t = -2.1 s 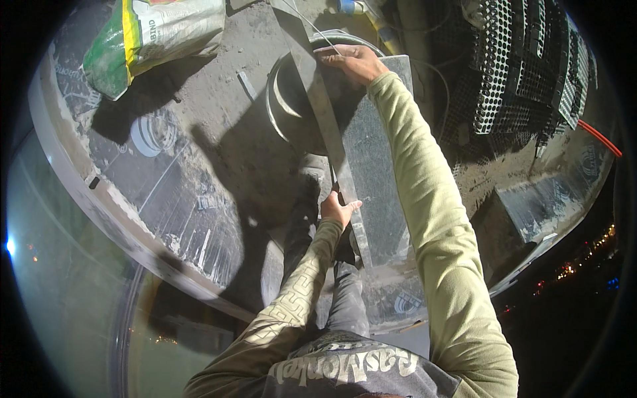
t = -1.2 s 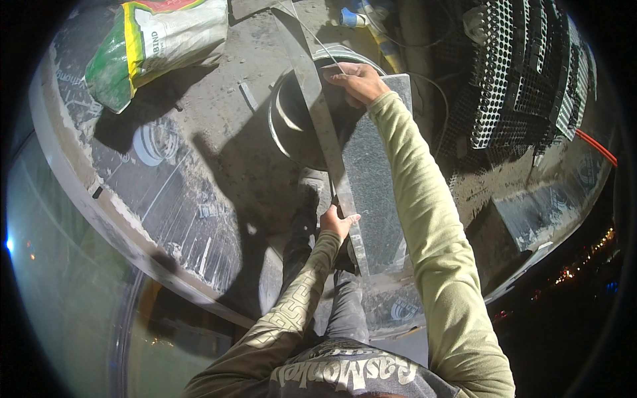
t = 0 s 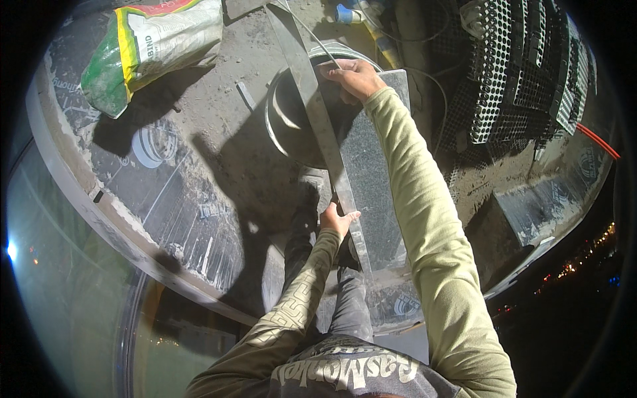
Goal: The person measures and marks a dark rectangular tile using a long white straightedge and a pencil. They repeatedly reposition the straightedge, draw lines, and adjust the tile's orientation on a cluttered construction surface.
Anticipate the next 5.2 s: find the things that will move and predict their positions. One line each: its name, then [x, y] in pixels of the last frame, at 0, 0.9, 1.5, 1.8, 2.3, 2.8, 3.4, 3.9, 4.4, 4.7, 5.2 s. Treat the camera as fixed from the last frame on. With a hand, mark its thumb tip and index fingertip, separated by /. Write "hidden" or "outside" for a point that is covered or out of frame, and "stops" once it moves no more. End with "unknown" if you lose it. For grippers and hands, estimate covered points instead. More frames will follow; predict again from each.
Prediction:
long metal straightedge strip: [328, 147] [332, 146] [333, 150] [332, 153] [333, 166] [346, 192] [360, 237] [318, 192] [320, 194] [333, 211] [352, 211]
pointed flat metal file: [318, 43] [354, 32] [347, 114] [346, 114] [345, 113] [355, 126] [380, 285] [348, 286] [357, 286] [362, 301] [380, 238]
left hand: [358, 215]/[340, 209] [360, 213]/[340, 204] [353, 208]/[340, 189] [352, 208]/[339, 186] [350, 231]/[346, 212] [350, 226]/[341, 204] [358, 230]/[347, 196] [324, 187]/[322, 152] [322, 199]/[321, 165] [336, 212]/[334, 179] [361, 231]/[347, 196]
right hand: [326, 72]/[321, 70] [340, 61]/[341, 58] [329, 161]/[360, 153] [327, 161]/[356, 153] [327, 159]/[356, 148] [335, 145]/[359, 138] [370, 290]/[363, 291] [353, 282]/[351, 277] [361, 283]/[359, 279] [364, 300]/[359, 294] [377, 262]/[384, 244]

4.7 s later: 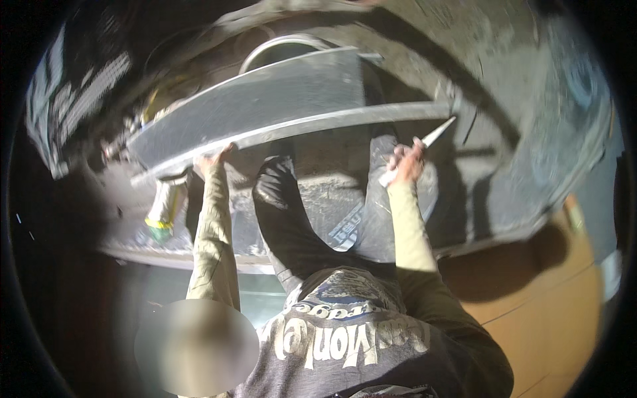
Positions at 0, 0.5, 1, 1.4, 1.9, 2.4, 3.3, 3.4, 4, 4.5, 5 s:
long metal straightedge strip: [259, 134] [212, 147] [200, 150] stops
pointed flat metal file: [423, 145] [205, 145] [150, 176] [148, 177] [146, 178] [157, 171] [200, 155] [209, 148] [149, 176] [163, 170] [152, 172]
right hand: [419, 141]/[407, 142] [229, 151]/[211, 140] [154, 173]/[154, 167] [148, 175]/[152, 168] [146, 177]/[151, 169] [161, 170]/[162, 165] [206, 155]/[200, 150] [216, 149]/[208, 141] [154, 174]/[150, 172] [163, 169]/[166, 164] [156, 169]/[154, 167]

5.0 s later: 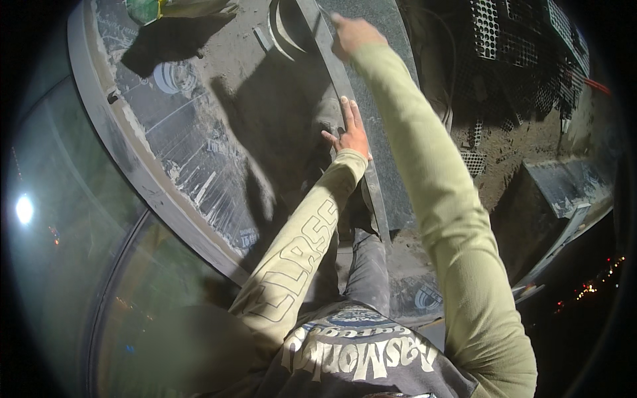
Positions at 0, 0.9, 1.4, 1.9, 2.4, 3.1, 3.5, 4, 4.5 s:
long metal straightedge strip: [345, 94] [341, 98] [354, 108] [357, 133] [351, 134] [362, 138] [361, 143] [360, 145] [356, 142]
pointed flat metal file: [329, 17] [344, 73] [348, 55] [387, 180] [360, 106] [373, 132] [391, 222] [386, 205] [390, 226]
left hand: [370, 156]/[350, 104] [357, 151]/[349, 104] [369, 157]/[357, 105] [368, 155]/[346, 102] [364, 145]/[354, 104] [363, 151]/[346, 99] [366, 154]/[347, 99] [365, 152]/[348, 97] [358, 147]/[342, 93]
right hand: [342, 34]/[335, 21] [356, 100]/[348, 75] [361, 72]/[354, 55] [397, 210]/[391, 186] [367, 130]/[362, 105] [381, 156]/[375, 133] [400, 244]/[394, 224] [390, 227]/[387, 210] [389, 247]/[392, 230]

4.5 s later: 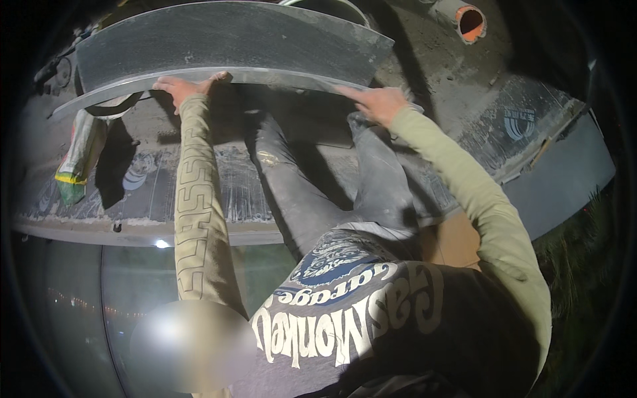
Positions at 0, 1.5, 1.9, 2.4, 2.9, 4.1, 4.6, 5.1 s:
long metal straightedge strip: [216, 75] [212, 75] [206, 80] [188, 75] [197, 73] [210, 77] [211, 74] [187, 75]
pointed flat metal file: [333, 87] [274, 73] [408, 91] [160, 75] [177, 73] [321, 83] [306, 77] [344, 65]
left hand: [221, 74]/[159, 80] [223, 75]/[157, 81] [218, 79]/[153, 87] [208, 69]/[162, 84] [212, 72]/[163, 79] [213, 79]/[153, 85] [217, 76]/[155, 82] [224, 74]/[158, 80]
right hand: [360, 107]/[339, 89] [309, 82]/[282, 74] [431, 117]/[416, 95] [194, 82]/[169, 70] [200, 76]/[186, 69] [361, 104]/[339, 84] [343, 94]/[315, 78] [380, 99]/[360, 68]

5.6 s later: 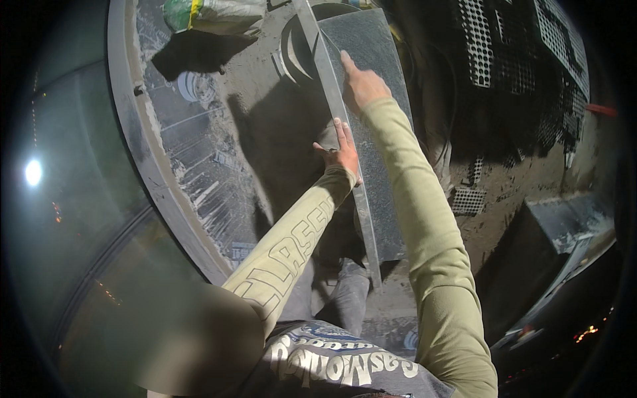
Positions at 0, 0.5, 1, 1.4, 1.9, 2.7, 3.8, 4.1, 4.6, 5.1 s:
long metal straightedge strip: [339, 113] [339, 114] [342, 112] [336, 118] [337, 115] [345, 134] [352, 166] [353, 168] [355, 182] [357, 183]
pointed flat metal file: [335, 48] [322, 37] [329, 31] [349, 132] [327, 37] [374, 184] [385, 200] [378, 174] [382, 175] [374, 177]
left hand: [358, 182]/[345, 126] [355, 174]/[342, 126] [358, 181]/[342, 126] [356, 177]/[345, 127] [358, 181]/[342, 125] [360, 181]/[342, 124] [356, 180]/[342, 122] [355, 182]/[341, 122] [363, 184]/[346, 170] [365, 185]/[344, 168]
right hand: [349, 81]/[351, 59] [334, 58]/[333, 47] [332, 48]/[337, 48] [358, 166]/[359, 135] [339, 51]/[334, 40] [384, 220]/[381, 191] [376, 231]/[385, 225] [362, 204]/[375, 201] [365, 204]/[378, 202] [368, 206]/[378, 193]

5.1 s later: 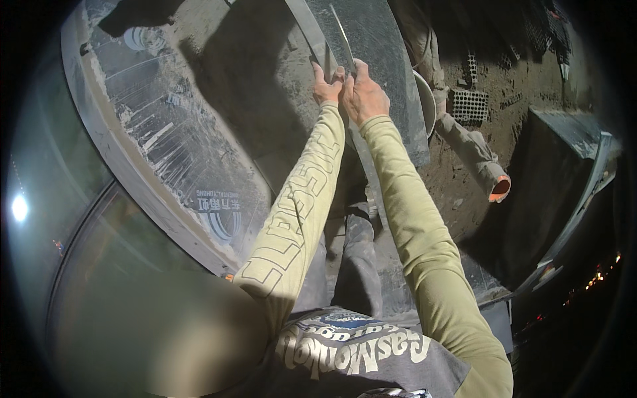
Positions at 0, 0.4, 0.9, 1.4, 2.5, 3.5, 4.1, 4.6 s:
long metal straightedge strip: [326, 64] [327, 63] [329, 69] [330, 77] [332, 83] [316, 97] [367, 209] [406, 183]
pointed flat metal file: [344, 40] [328, 33] [338, 48] [371, 135] [379, 146] [374, 278] [412, 293] [423, 307]
left hand: [339, 73]/[309, 61] [336, 67]/[308, 55] [328, 63]/[314, 70] [329, 64]/[312, 71] [324, 60]/[323, 59] [336, 114]/[321, 110] [346, 174]/[338, 167] [412, 238]/[402, 227]
right hand: [346, 78]/[356, 63] [335, 70]/[339, 38] [351, 86]/[343, 48] [392, 179]/[383, 144] [394, 188]/[390, 160] [365, 294]/[364, 297] [386, 304]/[387, 297] [391, 319]/[405, 317]

